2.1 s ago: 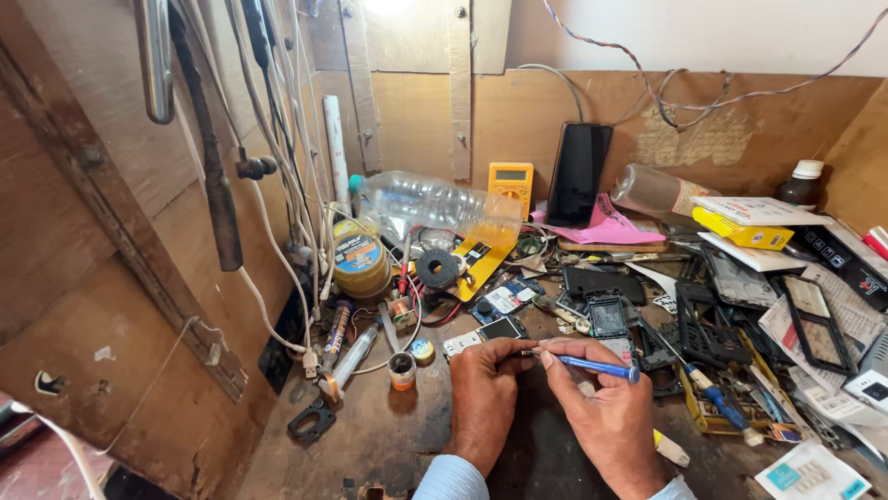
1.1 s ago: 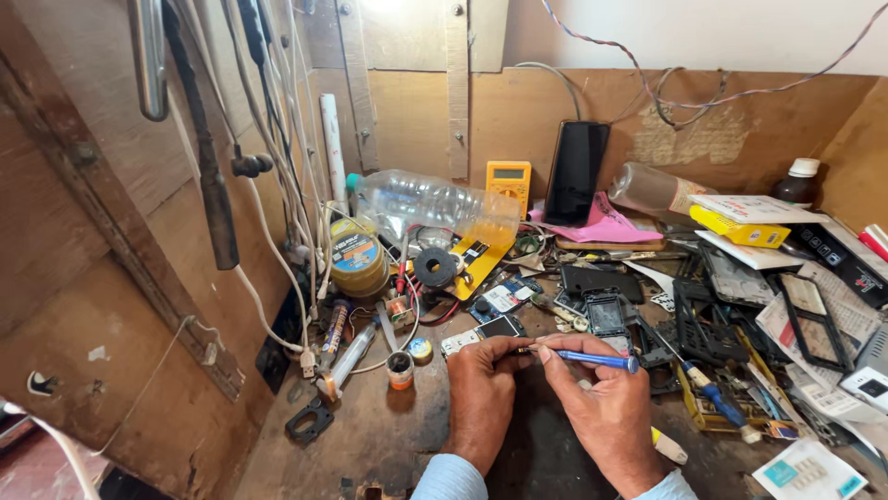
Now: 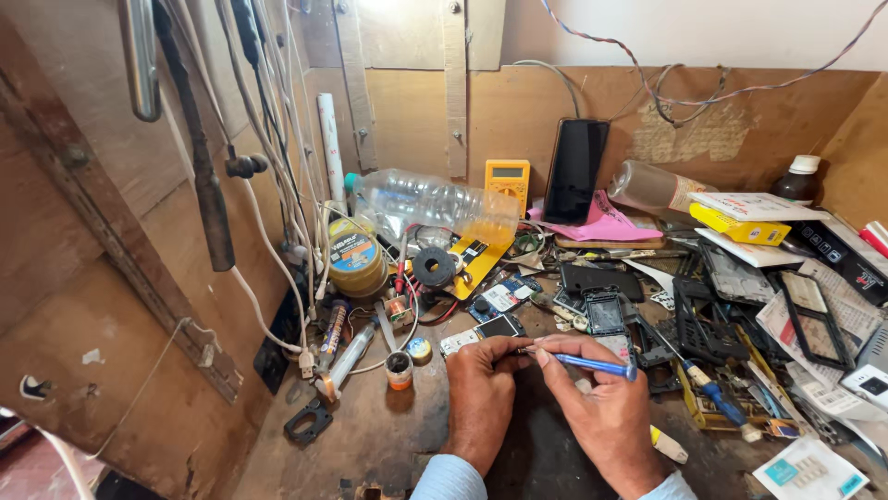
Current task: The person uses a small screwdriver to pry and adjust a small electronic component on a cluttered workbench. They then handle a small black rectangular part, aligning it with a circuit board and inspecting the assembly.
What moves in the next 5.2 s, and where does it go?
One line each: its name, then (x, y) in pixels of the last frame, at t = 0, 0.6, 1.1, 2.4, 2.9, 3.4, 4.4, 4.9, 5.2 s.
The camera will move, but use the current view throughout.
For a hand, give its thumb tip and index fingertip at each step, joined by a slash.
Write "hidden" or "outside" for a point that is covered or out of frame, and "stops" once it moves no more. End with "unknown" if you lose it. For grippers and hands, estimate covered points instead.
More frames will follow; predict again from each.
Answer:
small blue screwdriver: (586, 362) (589, 361) (588, 358) (598, 351) (593, 357) (592, 361) (592, 357) (662, 328) (696, 331)
right hand: (545, 360)/(543, 348) (545, 356)/(543, 344) (543, 356)/(542, 344) (556, 352)/(553, 343) (551, 356)/(547, 343) (549, 357)/(546, 345) (547, 356)/(545, 344) (626, 345)/(623, 341) (685, 354)/(704, 348)

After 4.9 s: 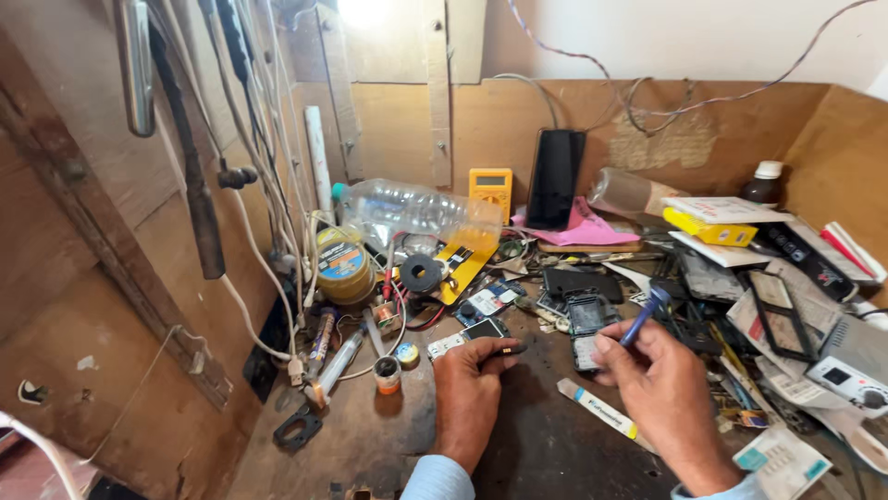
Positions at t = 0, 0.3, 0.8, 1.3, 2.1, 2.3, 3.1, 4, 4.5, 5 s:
small blue screwdriver: (637, 325) (669, 328) (676, 346) (683, 365) stops
black rectangular phone battery: (501, 351) (506, 349) (540, 371) (544, 357) (555, 359) (559, 360) (565, 359) (557, 355) (504, 356) (491, 356)
phone circuit board with small screen: (466, 337) (466, 337) (466, 337) (466, 337) (488, 330) (486, 329) (486, 353) (486, 357) (482, 361) (478, 363)
left hand: (507, 356)/(516, 340) (510, 355)/(513, 340) (540, 372)/(541, 354) (502, 345)/(502, 326) (478, 350)/(473, 335) (483, 343)/(476, 331) (481, 330)/(485, 344) (482, 346)/(489, 342) (475, 343)/(492, 335) (475, 344)/(495, 332)
right hand: (604, 342)/(601, 339) (660, 350)/(678, 343) (639, 351)/(660, 333) (550, 370)/(554, 367) (559, 371)/(567, 362) (562, 371)/(571, 363) (573, 367)/(568, 359) (573, 354)/(554, 339) (519, 340)/(511, 333) (501, 336)/(496, 331)

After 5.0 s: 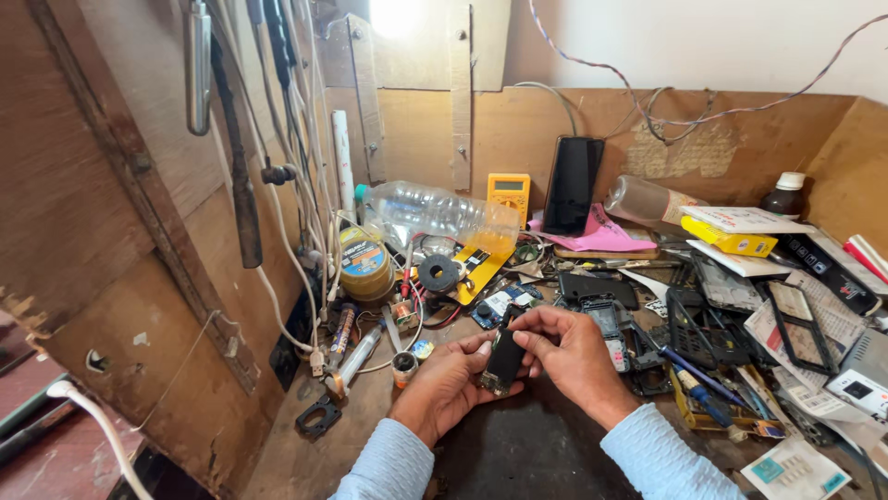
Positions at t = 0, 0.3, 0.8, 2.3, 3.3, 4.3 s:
phone circuit board with small screen: (495, 361) (495, 363) (493, 363) (497, 362) (529, 330) (535, 322)
left hand: (492, 345)/(511, 334) (490, 345)/(509, 337) (489, 348)/(504, 337) (493, 346)/(510, 345) (500, 317)/(500, 334) (529, 307)/(539, 303)
right hand: (517, 337)/(512, 332) (517, 339)/(510, 335) (512, 355)/(510, 335) (508, 391)/(511, 352) (570, 324)/(544, 325) (575, 318)/(544, 324)

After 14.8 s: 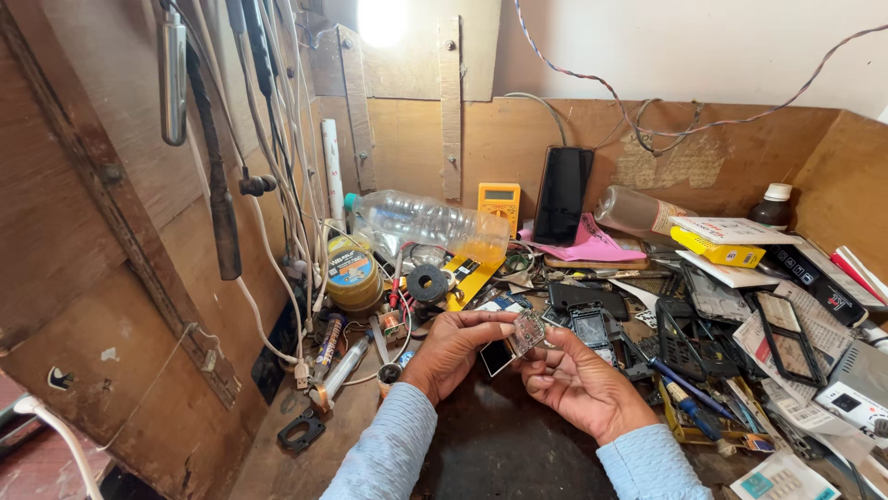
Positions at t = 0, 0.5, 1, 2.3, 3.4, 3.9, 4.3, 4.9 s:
left hand: (505, 329)/(515, 315) (506, 329)/(516, 316) (505, 329)/(515, 317) (506, 328)/(516, 317) (477, 344)/(483, 347) (485, 358)/(473, 329) (489, 359)/(476, 326) (493, 363)/(477, 326)

